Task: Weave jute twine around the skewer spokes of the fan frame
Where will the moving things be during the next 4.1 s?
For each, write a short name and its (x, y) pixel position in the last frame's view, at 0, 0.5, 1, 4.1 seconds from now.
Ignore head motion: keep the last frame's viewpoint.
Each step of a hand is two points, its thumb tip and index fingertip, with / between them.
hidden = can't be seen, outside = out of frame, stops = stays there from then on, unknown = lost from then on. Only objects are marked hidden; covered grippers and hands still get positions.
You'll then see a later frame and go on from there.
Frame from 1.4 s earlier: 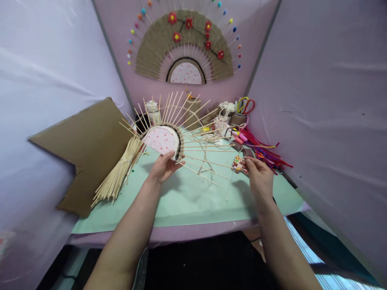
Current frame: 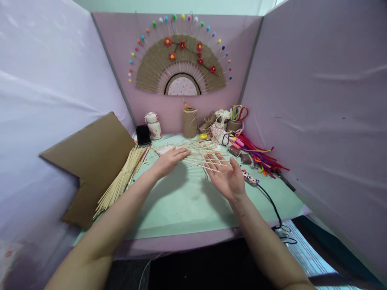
fan frame with skewer spokes and pink semicircle base: (175, 150) (177, 130) (139, 118) (150, 135)
colorful patterned hot glue gun: (248, 176) (240, 170) (241, 169) (145, 149)
jute twine strand: (204, 148) (204, 148) (66, 25) (180, 156)
left hand: (183, 161)/(190, 153) (182, 133)/(176, 121) (135, 116)/(119, 103) (152, 147)/(145, 141)
right hand: (230, 155)/(218, 153) (241, 173)/(240, 166) (240, 174)/(239, 165) (144, 157)/(150, 164)

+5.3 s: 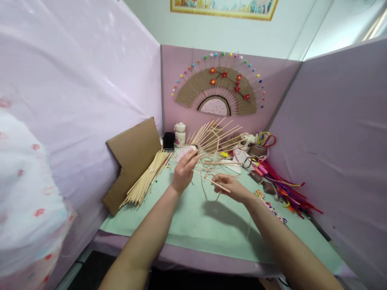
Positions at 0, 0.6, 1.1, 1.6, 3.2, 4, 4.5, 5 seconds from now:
fan frame with skewer spokes and pink semicircle base: (192, 151) (194, 154) (197, 155) (200, 157) (204, 139) (202, 133) (203, 134) (207, 139)
jute twine strand: (209, 173) (233, 175) (229, 180) (228, 179) (203, 144) (196, 142) (197, 144) (198, 147)
left hand: (194, 164)/(201, 157) (195, 165)/(205, 160) (199, 168)/(209, 163) (203, 171)/(213, 167) (195, 162)/(190, 144) (188, 158)/(183, 140) (190, 158)/(186, 143) (195, 153)/(184, 148)
right hand: (212, 182)/(212, 184) (259, 178)/(262, 177) (240, 168)/(241, 170) (230, 161)/(233, 165) (194, 156)/(199, 145) (192, 153)/(191, 139) (192, 154)/(193, 140) (190, 156)/(205, 139)

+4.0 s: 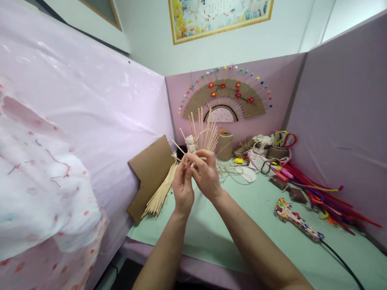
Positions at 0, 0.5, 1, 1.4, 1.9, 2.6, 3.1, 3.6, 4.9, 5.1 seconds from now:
fan frame with skewer spokes and pink semicircle base: (198, 147) (199, 148) (202, 152) (203, 152) (202, 152) (204, 153) (204, 152) (207, 153) (231, 173) (227, 174)
jute twine strand: (191, 156) (192, 157) (191, 160) (192, 161) (192, 161) (192, 162) (192, 163) (193, 164) (243, 186) (248, 202)
left hand: (189, 170)/(184, 155) (190, 170)/(186, 157) (192, 166)/(183, 162) (187, 166)/(187, 165) (188, 166)/(188, 166) (193, 170)/(186, 163) (189, 166)/(189, 169) (200, 169)/(186, 158) (229, 182)/(235, 180) (229, 190)/(233, 185)
right hand: (192, 165)/(187, 154) (193, 166)/(188, 154) (191, 168)/(198, 153) (191, 168)/(199, 153) (191, 169)/(198, 155) (193, 169)/(199, 155) (191, 171)/(199, 157) (194, 170)/(201, 157) (233, 194)/(254, 181) (241, 210)/(257, 197)

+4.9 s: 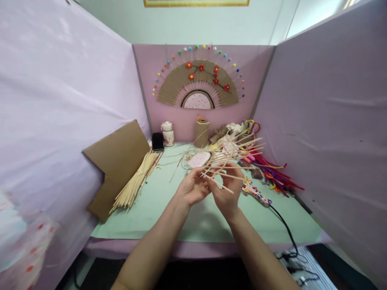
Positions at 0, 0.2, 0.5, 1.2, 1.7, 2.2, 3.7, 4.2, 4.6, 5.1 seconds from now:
fan frame with skewer spokes and pink semicircle base: (206, 160) (202, 160) (193, 160) (188, 180) (190, 184) (189, 183) (186, 184) stops
colorful patterned hot glue gun: (254, 192) (254, 192) (254, 192) (254, 192) (254, 192) (253, 190) (216, 202) stops
jute twine strand: (216, 171) (220, 185) (218, 191) (211, 199) (212, 198) (207, 188) stops
left hand: (204, 168)/(210, 166) (204, 176)/(207, 171) (191, 175)/(199, 170) (186, 194)/(193, 191) (200, 205)/(204, 200) (202, 210)/(201, 200) (195, 209)/(200, 202) stops
right hand: (207, 179)/(226, 165) (214, 193)/(228, 179) (231, 196)/(239, 189) (218, 203)/(221, 204) (218, 206)/(222, 208) (255, 194)/(260, 187) (215, 204)/(229, 220) (215, 206)/(230, 222) stops

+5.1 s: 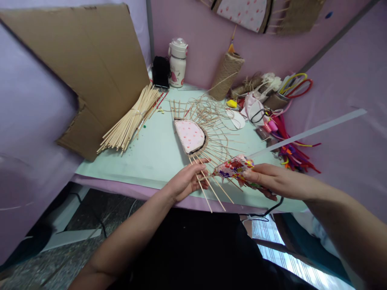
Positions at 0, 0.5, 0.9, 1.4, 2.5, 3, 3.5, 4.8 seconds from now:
colorful patterned hot glue gun: (237, 169) (287, 168) (276, 174) (280, 177) stops
jute twine strand: (226, 149) (226, 149) (226, 149) (224, 168) (216, 172) (215, 174) (214, 173) (227, 177)
left hand: (206, 167)/(210, 161) (206, 165)/(210, 161) (208, 166)/(211, 160) (209, 169)/(210, 160) (214, 178)/(211, 163) (214, 177)/(210, 163) (210, 168)/(209, 163) (204, 161)/(208, 160)
right hand: (240, 174)/(248, 189) (278, 177)/(281, 182) (275, 178)/(281, 169) (227, 174)/(225, 175) (218, 172)/(219, 175) (222, 175)/(221, 175) (219, 176)/(216, 175) (233, 186)/(232, 183)

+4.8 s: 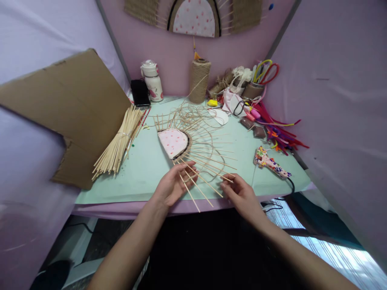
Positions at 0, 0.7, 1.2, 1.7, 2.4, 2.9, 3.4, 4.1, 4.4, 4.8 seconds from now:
jute twine strand: (215, 175) (215, 175) (210, 172) (211, 173) (215, 169) (223, 172) (220, 164) (226, 172) (221, 175) (196, 177)
left hand: (188, 165)/(193, 164) (188, 166)/(192, 166) (189, 166)/(194, 169) (189, 168)/(195, 169) (185, 167)/(190, 166) (186, 169)/(188, 166) (189, 170)/(190, 167) (192, 180)/(190, 179) (215, 179)/(212, 173) (196, 172)/(197, 174)
right hand: (220, 183)/(221, 180) (214, 187)/(215, 189) (196, 177)/(195, 180) (194, 177)/(196, 176) (214, 181)/(208, 171) (225, 173)/(225, 172) (246, 162)/(242, 164) (241, 168)/(247, 170) (231, 170)/(230, 169) (196, 180)/(193, 174)

